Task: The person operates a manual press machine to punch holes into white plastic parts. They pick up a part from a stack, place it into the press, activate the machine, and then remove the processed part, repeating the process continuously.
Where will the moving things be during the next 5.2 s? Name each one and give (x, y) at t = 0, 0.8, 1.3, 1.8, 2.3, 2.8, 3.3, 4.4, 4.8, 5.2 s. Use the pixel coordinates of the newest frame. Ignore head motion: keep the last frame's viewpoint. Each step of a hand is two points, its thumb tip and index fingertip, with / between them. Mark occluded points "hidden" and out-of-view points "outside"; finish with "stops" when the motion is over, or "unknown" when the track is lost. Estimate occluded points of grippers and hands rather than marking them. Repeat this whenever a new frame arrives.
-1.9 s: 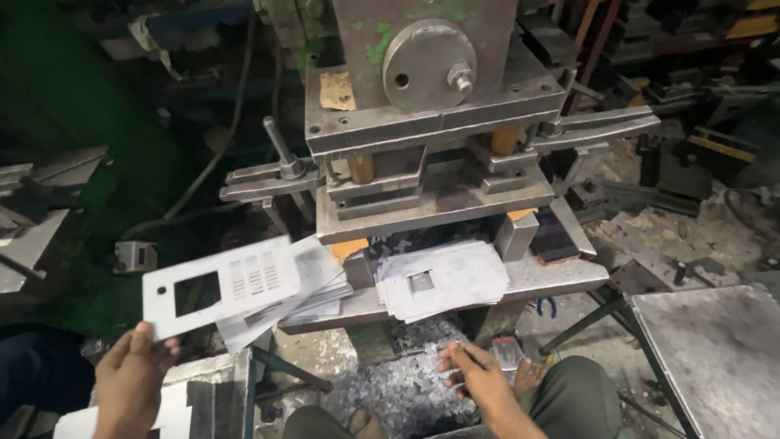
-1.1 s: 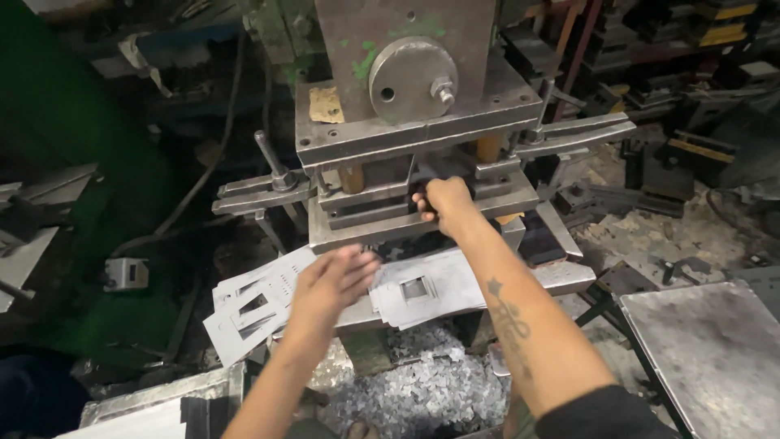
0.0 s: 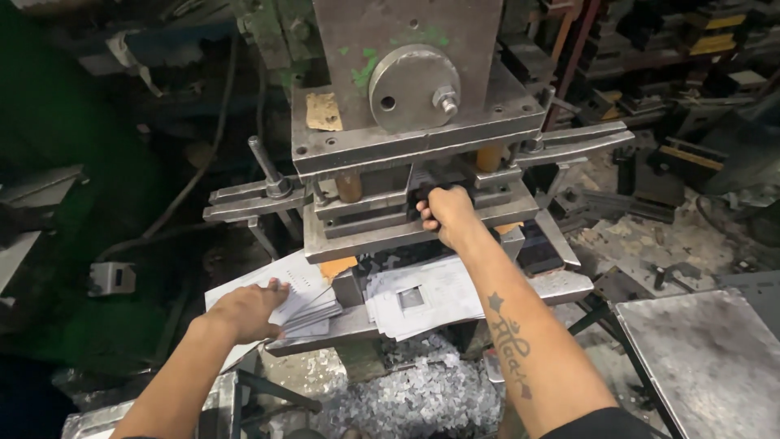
white slotted plate with window cutout: (433, 180) (432, 185) (438, 280) (427, 292) stops
white slotted plate with window cutout: (268, 298) (262, 301) (254, 302) (330, 334) (434, 240) (432, 187) (427, 179) (428, 182) (427, 184) (425, 176)
white slotted plate with window cutout: hidden hidden hidden (266, 291) (266, 291) (266, 291) (266, 291) (266, 291) (263, 290) (236, 310)
left hand: (279, 336)/(286, 283) (271, 351)/(286, 283) (247, 331)/(270, 289) (302, 369)/(323, 320) (307, 351)/(313, 285) (297, 353)/(284, 293) (295, 355)/(283, 292) (296, 356)/(283, 292) (282, 318)/(257, 288) (182, 358)/(187, 361)
right hand: (430, 199)/(422, 195) (434, 196)/(427, 192) (466, 307)/(460, 312) (383, 345)/(364, 339) (472, 249)/(466, 242) (424, 217)/(416, 219) (436, 194)/(429, 190) (428, 198)/(418, 192) (427, 210)/(422, 214) (427, 187)/(421, 189)

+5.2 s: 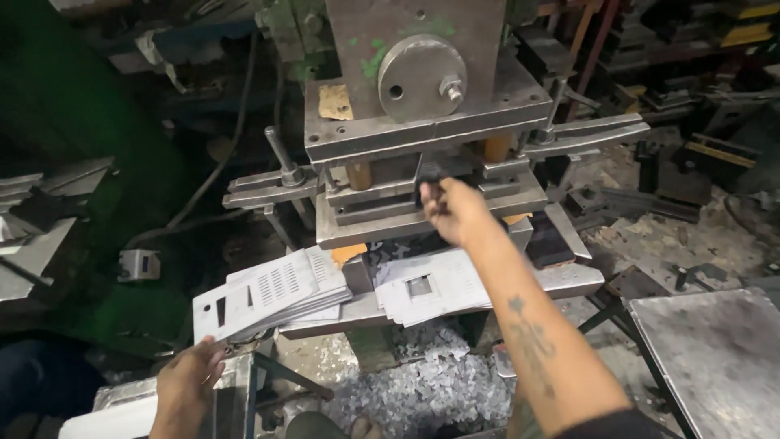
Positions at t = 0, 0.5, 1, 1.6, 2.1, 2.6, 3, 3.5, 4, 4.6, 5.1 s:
white slotted plate with window cutout: (441, 172) (439, 169) (452, 254) (440, 286) (440, 286) (440, 286) (440, 286) (440, 286) hidden hidden hidden
white slotted plate with window cutout: (256, 299) (252, 311) (203, 329) (440, 220) (445, 172) (447, 176) (446, 175) (445, 179) (449, 253) (445, 284) (445, 284)
white slotted plate with window cutout: (319, 268) (319, 268) (319, 268) (319, 268) (285, 290) (274, 284) (275, 283) (277, 279) (282, 296) (392, 321) (448, 192)
left hand: (205, 342)/(209, 345) (196, 357)/(212, 358) (144, 376)/(153, 382) (371, 242)/(385, 245) (329, 281)/(330, 280) (316, 333)/(309, 274) (299, 322)/(309, 275) (290, 309)/(311, 277) (282, 328)/(302, 288) (385, 360)/(398, 326) (324, 345)/(309, 276)
right hand: (443, 182)/(438, 185) (438, 177)/(430, 175) (479, 274)/(473, 278) (451, 246)/(437, 254) (442, 188)/(431, 189) (445, 191)/(438, 188) (446, 193)/(440, 187) (446, 185)/(435, 184) (477, 270)/(470, 276) (419, 320)/(404, 332) (474, 200)/(471, 201)

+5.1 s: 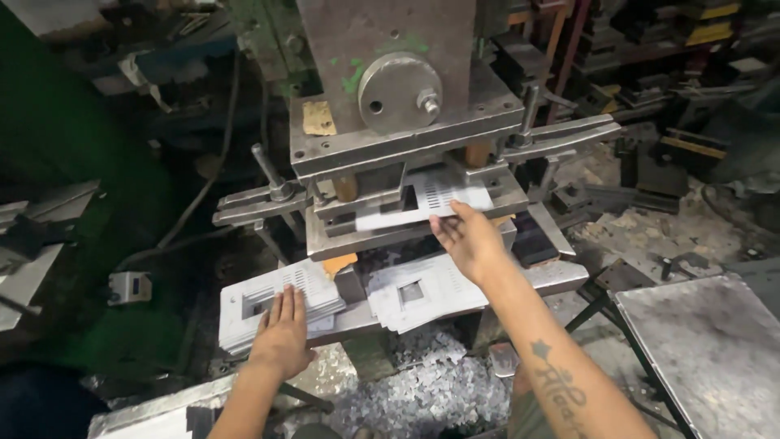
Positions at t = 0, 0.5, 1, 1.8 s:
white slotted plate with window cutout: (423, 201) (425, 179) (425, 182) (422, 184)
right hand: (454, 208)/(451, 210) (421, 200)/(419, 208) (432, 201)/(421, 195) (422, 200)/(413, 202)

